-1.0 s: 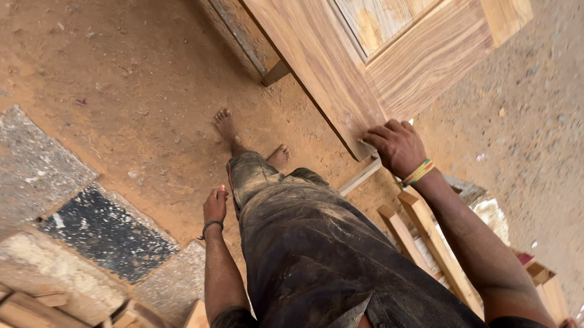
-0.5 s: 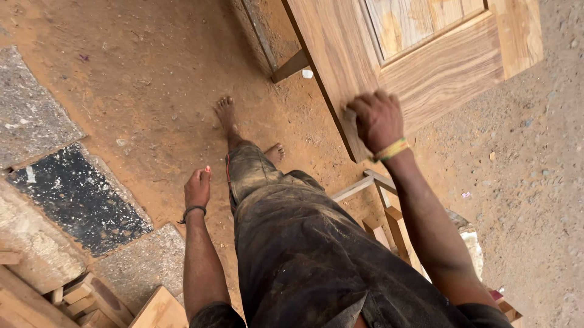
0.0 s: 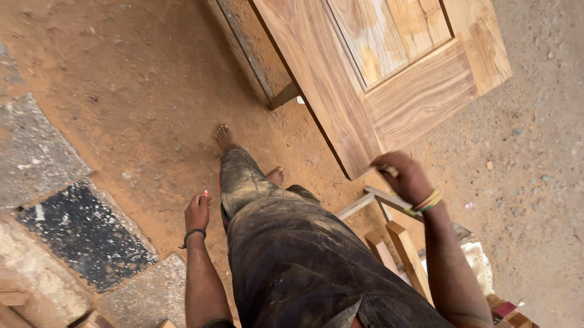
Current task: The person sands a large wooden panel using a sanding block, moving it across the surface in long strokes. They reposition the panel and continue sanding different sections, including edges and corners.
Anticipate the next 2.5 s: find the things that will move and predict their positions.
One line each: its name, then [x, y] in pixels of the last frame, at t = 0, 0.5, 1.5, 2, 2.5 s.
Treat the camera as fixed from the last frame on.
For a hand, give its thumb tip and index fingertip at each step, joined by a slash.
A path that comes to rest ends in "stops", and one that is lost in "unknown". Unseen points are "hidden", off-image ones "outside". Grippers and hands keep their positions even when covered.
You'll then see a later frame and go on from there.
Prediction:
small dark sanding block: [381, 169] [370, 72] outside outside outside
left hand: [206, 191]/[208, 199] [177, 122]/[182, 137] outside outside outside
right hand: [376, 170]/[371, 164] [366, 71]/[369, 64] outside outside outside

